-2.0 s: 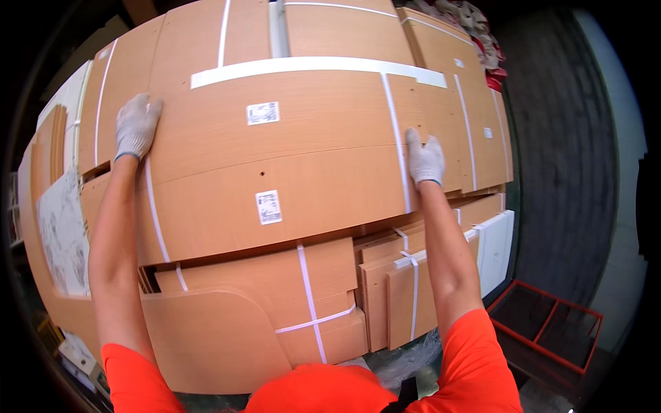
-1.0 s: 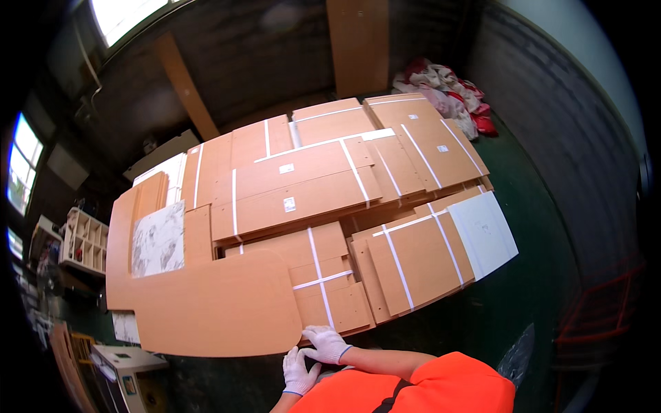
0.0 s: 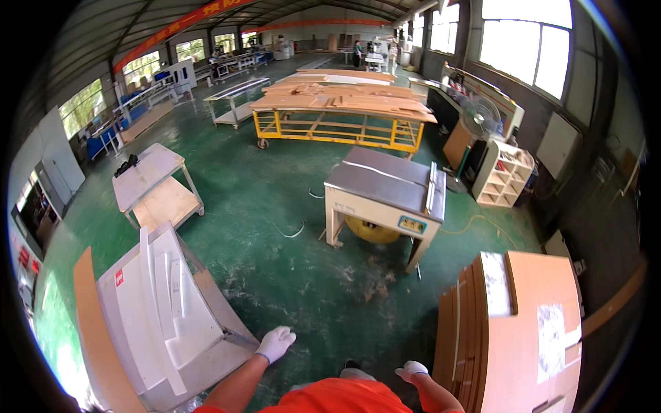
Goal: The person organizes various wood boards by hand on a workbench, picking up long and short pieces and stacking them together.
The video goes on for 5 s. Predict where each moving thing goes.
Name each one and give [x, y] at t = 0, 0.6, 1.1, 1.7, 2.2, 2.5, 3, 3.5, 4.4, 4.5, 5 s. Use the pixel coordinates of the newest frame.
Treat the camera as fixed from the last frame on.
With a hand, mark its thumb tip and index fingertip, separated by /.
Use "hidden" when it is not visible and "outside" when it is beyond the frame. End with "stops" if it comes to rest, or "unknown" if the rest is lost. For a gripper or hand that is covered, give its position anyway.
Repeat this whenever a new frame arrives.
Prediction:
wide long wood board: [302, 103] [302, 103] [302, 103] [302, 103] [302, 103] [292, 113] [279, 120] [281, 102] [287, 123] stops
left hand: [294, 336]/[289, 330] [242, 230]/[242, 233] [212, 236]/[212, 239] [203, 177]/[203, 179] [210, 143]/[207, 145] [203, 144]/[201, 146] [253, 99]/[254, 99] [260, 87]/[267, 91] [273, 91]/[274, 90] [273, 92]/[272, 95] [275, 88]/[276, 90]
right hand: [395, 371]/[404, 371] [309, 243]/[316, 245] [298, 208]/[304, 210] [248, 142]/[251, 146] [257, 119]/[256, 121] [267, 112]/[266, 117] [250, 116]/[251, 120] [253, 91]/[256, 94] [261, 104]/[262, 105] [262, 100]/[265, 104] [271, 87]/[270, 93]

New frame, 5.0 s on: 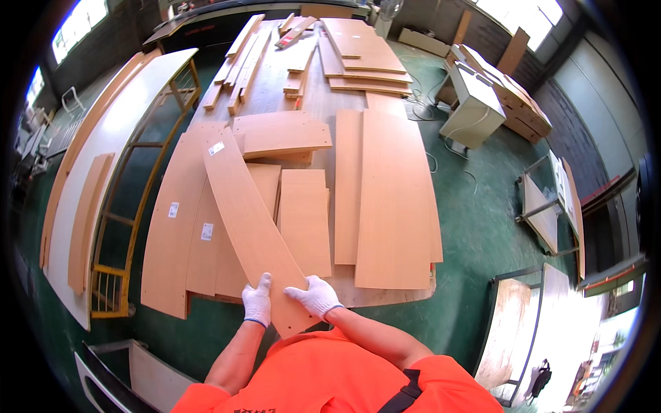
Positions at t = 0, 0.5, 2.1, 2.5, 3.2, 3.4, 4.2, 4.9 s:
narrow long labelled wood board: [251, 229] [380, 209] [394, 197] stops
stack of long drilled wood boards: [171, 219] [171, 219] [166, 226] [156, 219] [148, 232] [153, 229] [150, 221] [156, 214]
left hand: [268, 274]/[265, 274] [371, 245]/[358, 250] [154, 304]/[160, 305] [161, 319]/[147, 293] [173, 318]/[156, 279] [173, 310]/[157, 278] [155, 274]/[161, 259] [162, 253]/[165, 247]
right hand: [287, 290]/[304, 288] [383, 262]/[390, 273] [185, 304]/[204, 309] [204, 293]/[201, 300] [163, 325]/[179, 292] [168, 322]/[183, 290] [168, 281]/[185, 269] [181, 245]/[192, 247]

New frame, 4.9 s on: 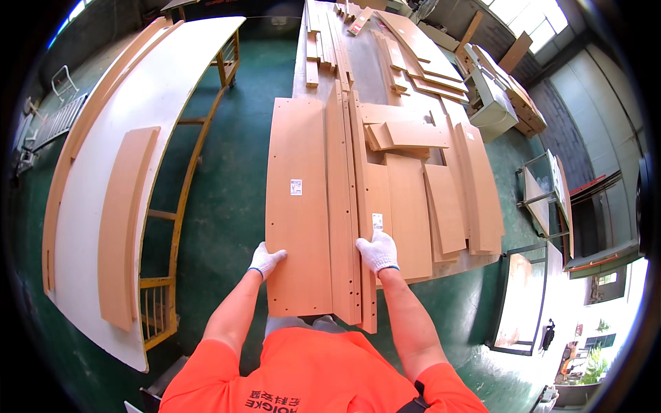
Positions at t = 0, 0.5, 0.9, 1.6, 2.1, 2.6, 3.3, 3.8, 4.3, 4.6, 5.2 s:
stack of long drilled wood boards: [315, 206] [315, 201] [300, 198] [318, 196] [314, 207] [299, 205] [308, 206] stops
plain long wood board: [362, 212] [406, 228] [484, 253] [505, 253] [507, 250] [510, 222] [503, 198] [481, 195] [476, 193] [481, 205] [491, 201]
left hand: [284, 252]/[278, 244] [289, 237]/[280, 224] [276, 228]/[253, 223] [349, 211]/[325, 208] [307, 207]/[303, 200] [297, 232]/[262, 229] [462, 219]/[452, 206] [464, 216]/[451, 206] [461, 212]/[451, 205] [462, 211]/[448, 204] [492, 249]/[476, 250]
right hand: [360, 240]/[367, 240] [422, 262]/[424, 263] [490, 287]/[487, 287] [517, 260]/[515, 257] [520, 257]/[518, 255] [524, 246]/[525, 245] [513, 215]/[511, 213] [490, 214]/[490, 214] [487, 214]/[489, 213] [495, 226]/[493, 231] [505, 218]/[504, 230]

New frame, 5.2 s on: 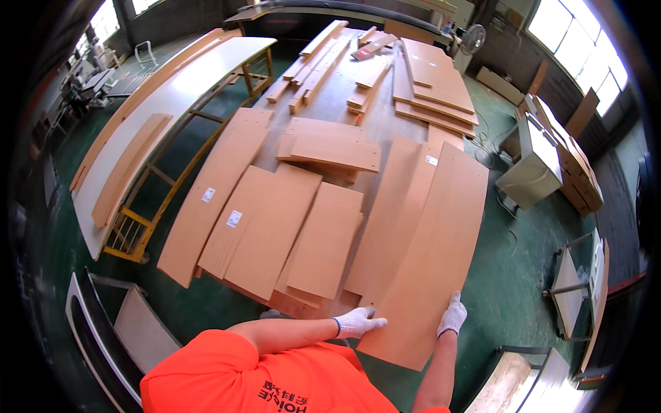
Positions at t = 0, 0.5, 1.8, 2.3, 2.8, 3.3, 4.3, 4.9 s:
plain long wood board: [434, 258] [250, 218] [207, 193] [193, 190] [131, 174] [119, 167] [147, 163] [189, 197]
left hand: [389, 323]/[380, 316] [225, 284]/[224, 280] [180, 255]/[189, 250] [178, 212]/[180, 223] [121, 203]/[123, 215] [106, 194]/[105, 203] [142, 198]/[149, 203] [194, 195]/[197, 203]
right hand: [458, 292]/[450, 309] [290, 242]/[290, 258] [219, 282]/[221, 292] [196, 262]/[208, 271] [140, 206]/[147, 208] [113, 208]/[115, 212] [147, 199]/[158, 214] [184, 271]/[194, 288]

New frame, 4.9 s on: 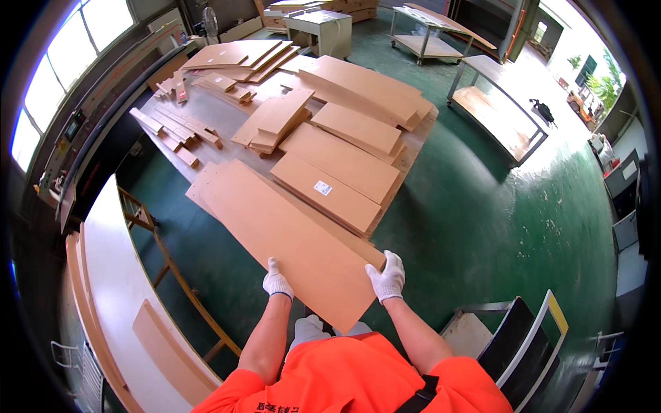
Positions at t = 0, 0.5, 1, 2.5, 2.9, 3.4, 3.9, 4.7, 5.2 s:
narrow long labelled wood board: [356, 91] [356, 91] [356, 91] [356, 91] [356, 91] [366, 93] [372, 93] [366, 92] [366, 92]
plain long wood board: [284, 240] [291, 225] [284, 228] stops
stack of short plain wood boards: [356, 129] [356, 129] [356, 129] [369, 136] [401, 92] [396, 102] [399, 102] [397, 92] [397, 92]
short labelled wood boards: hidden hidden hidden hidden [368, 135] [368, 135] [368, 135] [367, 147] [403, 149]
left hand: [270, 259]/[278, 263] [281, 250]/[268, 250] [338, 245]/[315, 237] [382, 154]/[383, 168] [398, 111]/[387, 118] [382, 117]/[372, 124] [397, 125]/[383, 131] [407, 177]/[408, 185] [436, 171]/[424, 180]
right hand: [368, 265]/[386, 254] [369, 269]/[370, 277] [434, 229]/[435, 231] [390, 135]/[386, 141] [414, 88]/[410, 89] [411, 106]/[409, 100] [436, 123]/[419, 106] [350, 134]/[331, 127] [375, 136]/[361, 136]

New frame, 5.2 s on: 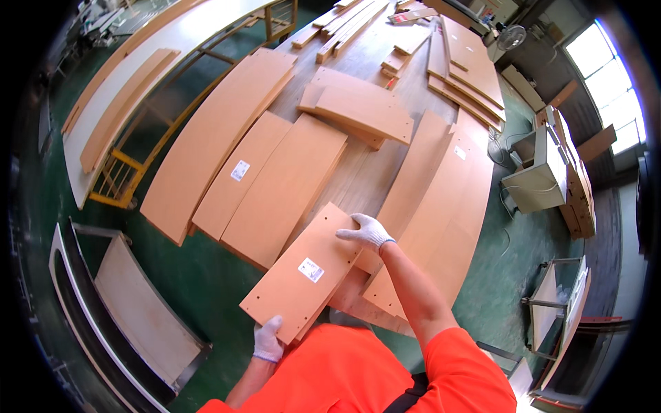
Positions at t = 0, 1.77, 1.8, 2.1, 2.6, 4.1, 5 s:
narrow long labelled wood board: [429, 217] [419, 221] [413, 221] [428, 216] stops
short labelled wood boards: [305, 272] [470, 191] [469, 190] [476, 191] stops
bunch of short drilled wood boards: [362, 114] [362, 114] [362, 114] [362, 114] [362, 114] [350, 114] [350, 124]
left hand: [278, 319]/[277, 302] [408, 222]/[389, 207] [407, 223]/[388, 208] [359, 271]/[351, 260] [273, 260]/[265, 254] [311, 95]/[305, 93] [315, 105]/[311, 103]
right hand: [339, 235]/[351, 218] [470, 219]/[477, 221] [469, 224]/[476, 226] [445, 265]/[461, 263] [431, 243]/[453, 236] [379, 138]/[382, 140] [390, 151]/[390, 153]

